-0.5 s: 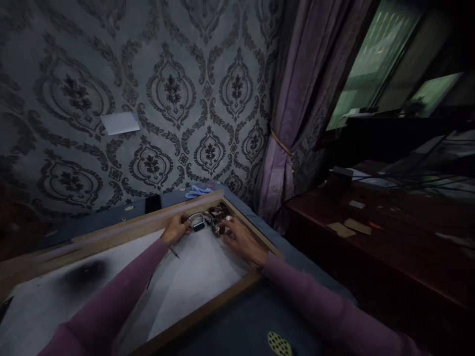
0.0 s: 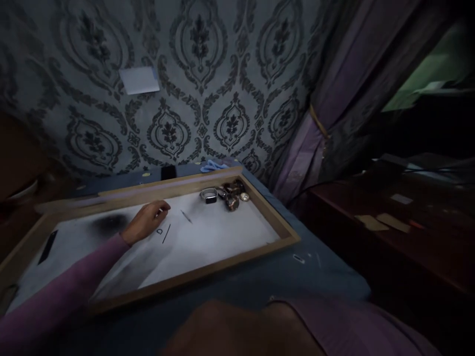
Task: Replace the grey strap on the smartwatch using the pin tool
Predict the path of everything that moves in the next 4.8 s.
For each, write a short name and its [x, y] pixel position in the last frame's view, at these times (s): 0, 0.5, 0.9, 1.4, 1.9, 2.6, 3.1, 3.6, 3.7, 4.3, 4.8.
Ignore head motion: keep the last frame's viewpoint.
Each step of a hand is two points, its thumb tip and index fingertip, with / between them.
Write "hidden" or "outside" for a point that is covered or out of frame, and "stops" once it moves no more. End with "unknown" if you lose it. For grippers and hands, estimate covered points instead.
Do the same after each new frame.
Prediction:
thin silver pin tool: [186, 217] [186, 217] [183, 218] [172, 226] [167, 231] [172, 230] [196, 215] [192, 210] [192, 212] [187, 214] [187, 215]
left hand: [169, 213]/[170, 211] [147, 232]/[159, 231] [150, 231]/[161, 235] [154, 230]/[162, 233] [162, 226]/[166, 228] [167, 224]/[166, 229] [176, 228]/[185, 229] [170, 237]/[185, 228] [169, 240]/[186, 229] [170, 241]/[184, 232] [170, 242]/[182, 235]

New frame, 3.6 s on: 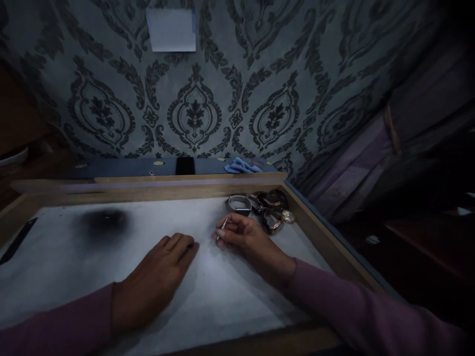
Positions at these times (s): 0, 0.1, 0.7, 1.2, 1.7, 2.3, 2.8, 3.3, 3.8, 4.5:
thin silver pin tool: [221, 229] [220, 233] [214, 237] [213, 237] [211, 246] [212, 249] [208, 247] [208, 247] [206, 247] [204, 247]
left hand: [181, 264]/[205, 254] [180, 268]/[206, 255] [180, 269]/[201, 257] [180, 270]/[198, 262] [179, 266]/[194, 262] [164, 263]/[193, 258] [173, 259]/[197, 256] [176, 263]/[194, 258] [175, 263]/[191, 262] [172, 259]/[190, 262]
right hand: [215, 231]/[219, 229] [214, 230]/[217, 230] [210, 236]/[208, 235] [209, 238]/[206, 227] [212, 246]/[212, 249] [216, 248]/[216, 254] [212, 246]/[211, 253] [212, 246]/[210, 254] [211, 246]/[209, 255] [207, 246]/[207, 256]

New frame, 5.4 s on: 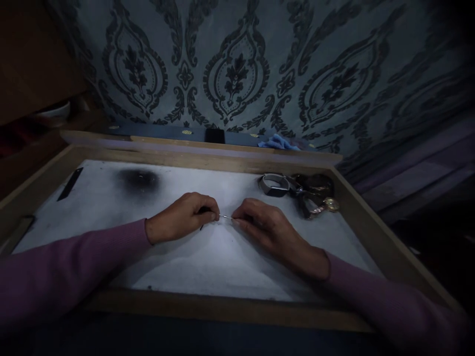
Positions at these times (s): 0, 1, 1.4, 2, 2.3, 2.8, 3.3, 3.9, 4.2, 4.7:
thin silver pin tool: [229, 218] [229, 225] [232, 222] [232, 219] [225, 212] [221, 197] [226, 194] [225, 196] stops
left hand: [216, 216]/[218, 223] [218, 230]/[220, 239] [220, 224]/[222, 233] [222, 221]/[222, 230] [222, 220]/[220, 227] [208, 212]/[219, 212] [199, 206]/[208, 202] stops
right hand: [236, 218]/[235, 225] [243, 220]/[236, 235] [240, 220]/[236, 231] [236, 219]/[230, 221] [222, 204]/[235, 207] [216, 188]/[227, 200] [217, 189]/[229, 199] [218, 192]/[226, 199] [220, 200]/[227, 209] [218, 202]/[224, 211]

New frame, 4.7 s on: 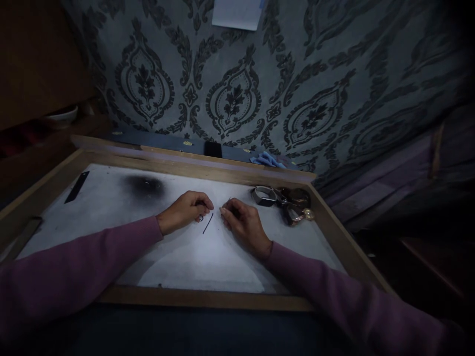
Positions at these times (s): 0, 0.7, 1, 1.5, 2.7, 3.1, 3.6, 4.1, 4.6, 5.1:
thin silver pin tool: [224, 207] [223, 209] [223, 212] [234, 200] [250, 210] [246, 214] [244, 215] [234, 209] stops
left hand: [205, 211]/[212, 210] [204, 211]/[211, 210] [219, 212]/[217, 212] [216, 215]/[216, 215] [214, 209]/[227, 210] [215, 203]/[223, 209] [211, 202]/[227, 204] [216, 204]/[228, 207] stops
right hand: [220, 209]/[225, 217] [221, 211]/[224, 218] [218, 210]/[223, 219] [228, 197]/[233, 206] [244, 211]/[246, 213] [245, 215]/[245, 215] [247, 216]/[246, 219] [235, 211]/[234, 213] stops

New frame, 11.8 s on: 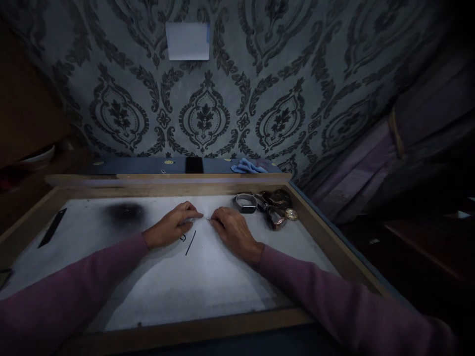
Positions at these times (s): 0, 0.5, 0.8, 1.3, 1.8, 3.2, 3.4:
left hand: [190, 224]/[206, 219] [193, 218]/[199, 220] [195, 218]/[195, 223] stops

